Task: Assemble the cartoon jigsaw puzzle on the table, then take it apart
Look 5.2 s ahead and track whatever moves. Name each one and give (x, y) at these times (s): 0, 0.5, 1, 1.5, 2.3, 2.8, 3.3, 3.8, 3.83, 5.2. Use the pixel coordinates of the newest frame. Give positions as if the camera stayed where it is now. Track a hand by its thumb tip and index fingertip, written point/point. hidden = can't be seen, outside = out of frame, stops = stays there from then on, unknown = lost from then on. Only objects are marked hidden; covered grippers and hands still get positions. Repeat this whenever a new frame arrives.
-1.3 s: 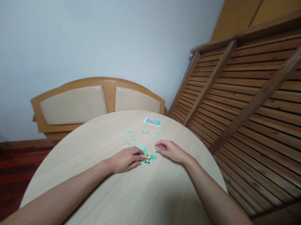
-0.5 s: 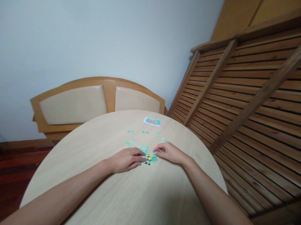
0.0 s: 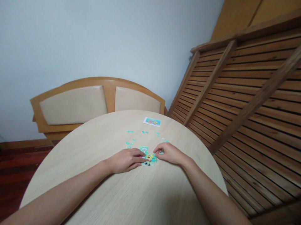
partly assembled cartoon jigsaw puzzle: (147, 157) (147, 157) (147, 157) (147, 157) (147, 157) (146, 154) (147, 153) (146, 148) (147, 148) (146, 141)
pale green corner jigsaw piece: hidden (163, 140) (163, 140) (163, 140) (162, 141) (160, 141) (159, 143) (158, 143) (157, 143) (139, 141)
left hand: (141, 164)/(148, 162) (136, 151)/(137, 151) (128, 148)/(128, 148) (131, 147)/(132, 147) (133, 145)/(134, 145) (137, 153)/(141, 153) (137, 156)/(143, 153) (138, 153)/(143, 148) (138, 153)/(143, 148) (138, 144)/(139, 146)
right hand: (156, 155)/(153, 154) (156, 154)/(154, 154) (164, 150)/(162, 147) (164, 153)/(165, 140) (162, 142)/(162, 141) (160, 144)/(160, 143) (159, 146)/(159, 144) (158, 147)/(156, 145) (157, 147)/(156, 144) (143, 148)/(141, 139)

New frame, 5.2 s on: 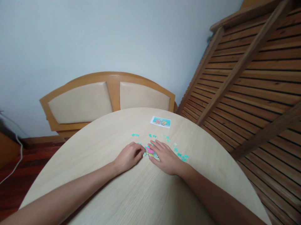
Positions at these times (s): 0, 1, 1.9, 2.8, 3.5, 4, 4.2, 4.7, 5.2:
partly assembled cartoon jigsaw puzzle: (153, 152) hidden (154, 160) (155, 165) (156, 160) (160, 164) (160, 164) (155, 152) (155, 153)
pale green corner jigsaw piece: (144, 154) (148, 153) (147, 164) (147, 164) hidden hidden hidden hidden hidden
left hand: (144, 152)/(146, 154) (146, 156)/(148, 156) (140, 149)/(142, 146) (135, 146)/(138, 145) (150, 173)/(157, 170) (153, 186)/(162, 181) (153, 183)/(160, 179) (150, 168)/(155, 165) (151, 169)/(154, 168)

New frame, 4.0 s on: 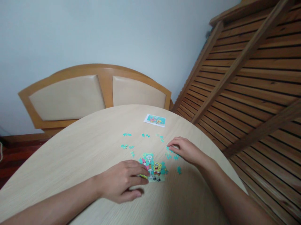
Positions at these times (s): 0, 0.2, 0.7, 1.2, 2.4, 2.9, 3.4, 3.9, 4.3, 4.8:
partly assembled cartoon jigsaw puzzle: (152, 168) (152, 168) (147, 154) (147, 155) (148, 153) (148, 154) (148, 154) (148, 154) (149, 158) (150, 161)
light green jigsaw piece: (169, 156) (169, 156) (167, 154) (167, 156) (161, 157) (160, 158) (161, 158) (161, 160) hidden hidden
turquoise jigsaw piece: (179, 170) (179, 170) (179, 170) (179, 170) (179, 170) (179, 170) (179, 170) (177, 168) (173, 156) (176, 158)
left hand: (142, 194)/(153, 188) (143, 191)/(151, 185) (141, 173)/(146, 168) (141, 174)/(146, 172) (141, 175)/(146, 170) (141, 174)/(146, 170) (141, 175)/(146, 170) (141, 176)/(146, 171) (142, 178)/(146, 176) (141, 179)/(146, 179)
right hand: (169, 147)/(167, 148) (169, 147)/(168, 149) (167, 153)/(165, 153) (167, 155)/(167, 155) (164, 157)/(161, 158) (164, 158)/(160, 157) (166, 156)/(163, 158) (178, 171)/(176, 166) (172, 160)/(173, 161) (174, 147)/(173, 148)

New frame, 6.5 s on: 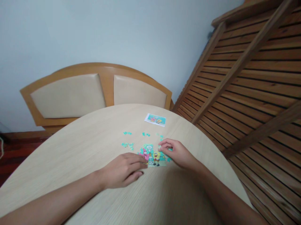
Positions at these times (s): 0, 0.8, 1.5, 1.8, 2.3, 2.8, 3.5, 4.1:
pale green jigsaw piece: (159, 147) (137, 160) (138, 160) (138, 160) (138, 159) (139, 158) hidden hidden
left hand: (141, 173)/(148, 170) (136, 159)/(138, 162) (136, 159)/(138, 162) (136, 160)/(138, 161) (133, 153)/(137, 149) (135, 155)/(138, 151) (142, 179)/(148, 171) (142, 179)/(148, 174)
right hand: (159, 148)/(158, 147) (144, 168)/(139, 162) (144, 167)/(140, 162) (143, 172)/(137, 167) (143, 178)/(135, 169) (163, 147)/(159, 146) (173, 150)/(171, 148) (174, 151)/(170, 148)

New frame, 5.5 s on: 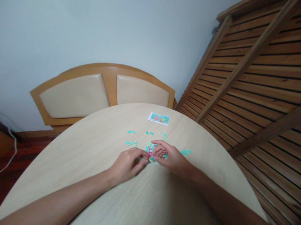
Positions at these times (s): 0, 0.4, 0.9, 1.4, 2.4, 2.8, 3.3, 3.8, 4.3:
teal and green jigsaw piece: (150, 156) (145, 154) (143, 155) stops
left hand: (147, 161)/(149, 159) (143, 154)/(147, 154) (142, 155)/(145, 156) (141, 156)/(144, 158) (144, 166)/(150, 164) (139, 155)/(144, 152) (127, 143)/(132, 140) (130, 143)/(132, 140) (126, 136)/(127, 135)
right hand: (154, 158)/(150, 143) (150, 161)/(146, 151) (150, 166)/(145, 163) (151, 166)/(145, 164) (179, 156)/(177, 152) (180, 149)/(178, 146) (182, 144)/(178, 142) (178, 140)/(173, 138) (180, 137)/(175, 137)

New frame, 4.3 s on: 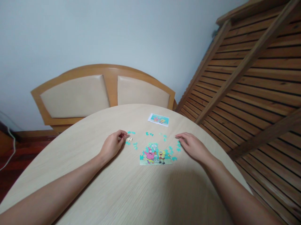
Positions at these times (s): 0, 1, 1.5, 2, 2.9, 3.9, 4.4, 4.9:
patterned teal jigsaw piece: (129, 139) (129, 139) (125, 133) (129, 136) hidden hidden hidden hidden
left hand: (126, 136)/(127, 136) (130, 139)/(132, 140) (123, 132)/(124, 131) (129, 139)/(129, 135) (131, 145)/(134, 141) stops
right hand: (179, 138)/(175, 138) (185, 139)/(182, 138) (185, 141)/(182, 141) (183, 140)/(181, 141) (176, 141)/(173, 140) (167, 145)/(165, 132) (172, 145)/(171, 146) (172, 148)/(171, 147)

